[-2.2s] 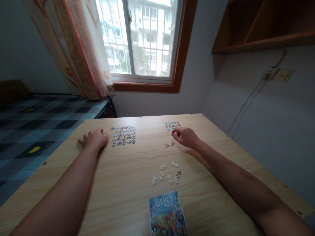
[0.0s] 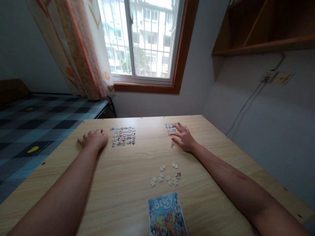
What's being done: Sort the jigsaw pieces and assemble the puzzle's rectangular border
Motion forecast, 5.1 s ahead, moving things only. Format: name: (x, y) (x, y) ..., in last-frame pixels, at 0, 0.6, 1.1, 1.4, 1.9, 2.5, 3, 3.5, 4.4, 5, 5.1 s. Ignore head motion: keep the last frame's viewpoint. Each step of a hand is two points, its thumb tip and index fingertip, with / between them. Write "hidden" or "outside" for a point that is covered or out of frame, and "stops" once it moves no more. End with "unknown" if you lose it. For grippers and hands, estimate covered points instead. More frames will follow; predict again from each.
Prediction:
small jigsaw piece: (172, 146) (174, 141) (173, 135) stops
small jigsaw piece: (162, 168) (162, 168) (162, 168) (162, 168) (162, 168) (162, 168) (161, 168) (173, 146) (178, 135) stops
right hand: (172, 139)/(170, 135) (173, 142)/(174, 142) (175, 137)/(173, 136) (175, 136)/(172, 135) (175, 136)/(172, 134) (174, 136)/(171, 135) (165, 169)/(160, 169) (173, 147)/(172, 149) (180, 135)/(178, 136) (178, 136)/(175, 135) (178, 135)/(175, 135)

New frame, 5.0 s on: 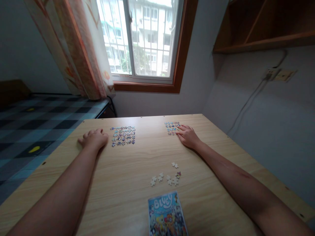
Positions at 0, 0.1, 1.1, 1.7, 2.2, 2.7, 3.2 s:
small jigsaw piece: (175, 165) (175, 165) (175, 165) (175, 163) (177, 144) (182, 133) (180, 133)
right hand: (178, 135)/(175, 134) (178, 135)/(175, 134) (174, 150)/(174, 151) (178, 167)/(175, 164) (179, 147)/(179, 147) (185, 135)/(182, 135) (181, 134)/(178, 134)

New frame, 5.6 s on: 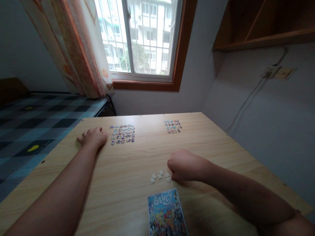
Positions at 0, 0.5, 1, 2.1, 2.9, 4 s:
small jigsaw piece: hidden (174, 181) (188, 135) (183, 131) stops
small jigsaw piece: (178, 172) (178, 172) (178, 172) (178, 172) (178, 172) (175, 146)
right hand: (176, 175)/(176, 173) (176, 187)/(177, 181) (188, 136)/(189, 136) (185, 131)/(183, 131) (186, 130)/(184, 127) (175, 148)/(174, 150)

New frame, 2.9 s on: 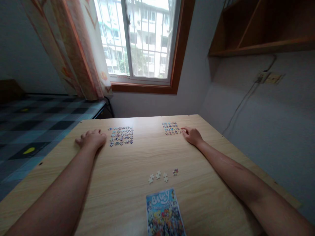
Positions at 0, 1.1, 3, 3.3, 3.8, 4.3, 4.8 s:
small jigsaw piece: (175, 172) (173, 147) (168, 138) stops
small jigsaw piece: (165, 177) (165, 177) (165, 177) (166, 177) (167, 167) (175, 142) (173, 139)
right hand: (183, 131)/(182, 129) (173, 149)/(172, 151) (166, 164)/(166, 164) (167, 182)/(167, 175) (169, 168)/(172, 166) (176, 143)/(177, 144) (175, 141)/(174, 142)

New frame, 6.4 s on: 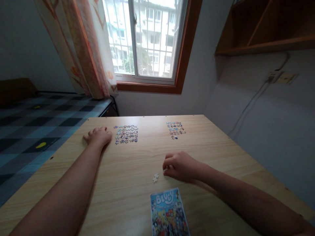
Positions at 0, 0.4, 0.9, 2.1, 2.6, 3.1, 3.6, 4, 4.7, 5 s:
small jigsaw piece: (164, 172) (178, 144) (183, 140) (180, 137) stops
small jigsaw piece: (156, 178) (156, 178) (156, 178) (156, 178) (156, 178) (182, 139) (187, 137) (185, 137) stops
right hand: (166, 174)/(165, 173) (177, 146)/(179, 146) (185, 141)/(184, 142) (182, 137)/(178, 136) (158, 183)/(158, 181) (182, 138)/(181, 140) (187, 138)/(186, 138) (185, 136)/(185, 137) stops

